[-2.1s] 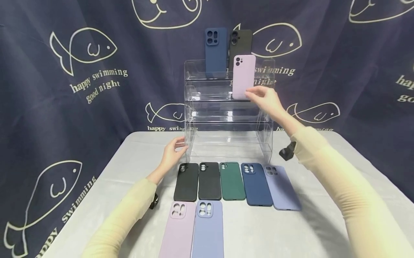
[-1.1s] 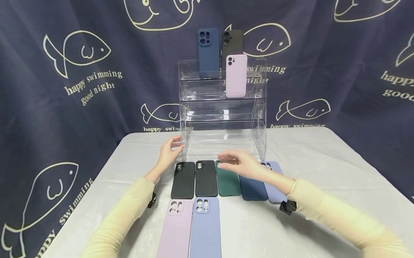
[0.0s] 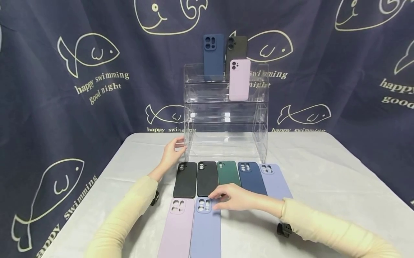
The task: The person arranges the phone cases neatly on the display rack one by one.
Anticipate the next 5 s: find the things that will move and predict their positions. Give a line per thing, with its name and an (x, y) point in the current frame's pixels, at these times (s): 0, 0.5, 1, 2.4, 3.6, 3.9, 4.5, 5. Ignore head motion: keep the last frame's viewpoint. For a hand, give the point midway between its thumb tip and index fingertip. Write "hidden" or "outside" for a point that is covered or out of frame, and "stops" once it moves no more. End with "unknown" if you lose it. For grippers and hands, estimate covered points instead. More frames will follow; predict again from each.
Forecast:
light blue phone case: (206, 229) (206, 229) (208, 233) (210, 224) (224, 188) (227, 163) (227, 126) (223, 102)
right hand: (215, 204) (219, 211) (222, 211) (225, 201) (233, 164) (239, 141) (241, 105) (239, 82)

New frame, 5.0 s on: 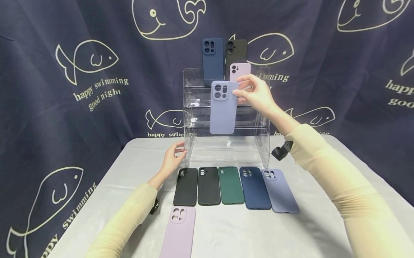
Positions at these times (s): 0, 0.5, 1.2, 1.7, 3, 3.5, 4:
light blue phone case: (223, 108) (224, 91) (218, 77) (216, 79) (214, 83) stops
right hand: (239, 86) (238, 70) (232, 56) (229, 59) (240, 76) (259, 86) (272, 109)

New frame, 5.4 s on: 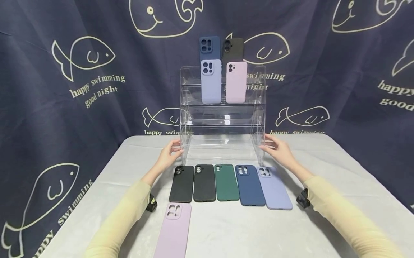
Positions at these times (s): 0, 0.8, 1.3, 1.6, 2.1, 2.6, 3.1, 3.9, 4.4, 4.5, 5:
large pink phone case: (173, 233) (173, 233) (173, 233) (173, 233) (173, 233) (174, 234) (174, 236) (177, 230) (184, 208) (186, 205) (195, 182)
left hand: (185, 146) (179, 164) (183, 189) (183, 196) (181, 200) (174, 206) (176, 208) (183, 203) (188, 182) (189, 179) (193, 160)

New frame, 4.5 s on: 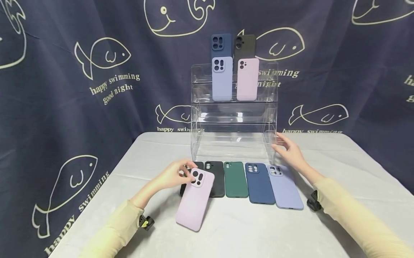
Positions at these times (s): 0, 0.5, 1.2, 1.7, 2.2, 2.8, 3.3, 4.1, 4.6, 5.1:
large pink phone case: (195, 200) (204, 178) (220, 145) (225, 125) (231, 108) (241, 89) (246, 96) stops
left hand: (199, 175) (203, 156) (214, 126) (219, 107) (227, 89) (234, 73) (242, 79) (229, 91) (212, 108) (197, 119)

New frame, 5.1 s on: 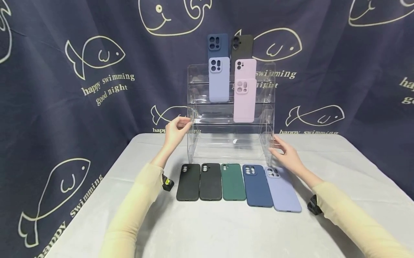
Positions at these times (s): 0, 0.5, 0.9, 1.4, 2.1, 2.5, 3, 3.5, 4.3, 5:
black phone case: (189, 182) (189, 182) (189, 182) (189, 182) (188, 184) (187, 185) (185, 178) (184, 173) (188, 160) (195, 136)
left hand: (194, 121) (188, 137) (186, 151) (189, 159) (188, 169) (188, 171) (185, 163) (185, 154) (184, 142) (190, 118)

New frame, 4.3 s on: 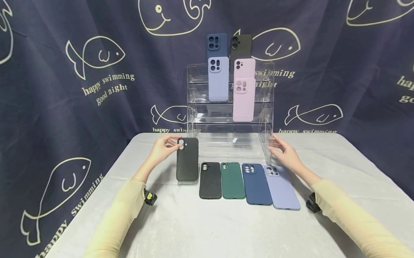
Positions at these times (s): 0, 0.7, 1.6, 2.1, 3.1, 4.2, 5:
black phone case: (188, 159) (194, 135) (204, 106) (208, 97) (214, 102) stops
left hand: (184, 141) (190, 117) (197, 88) (203, 82) (205, 95) (199, 131) (205, 156)

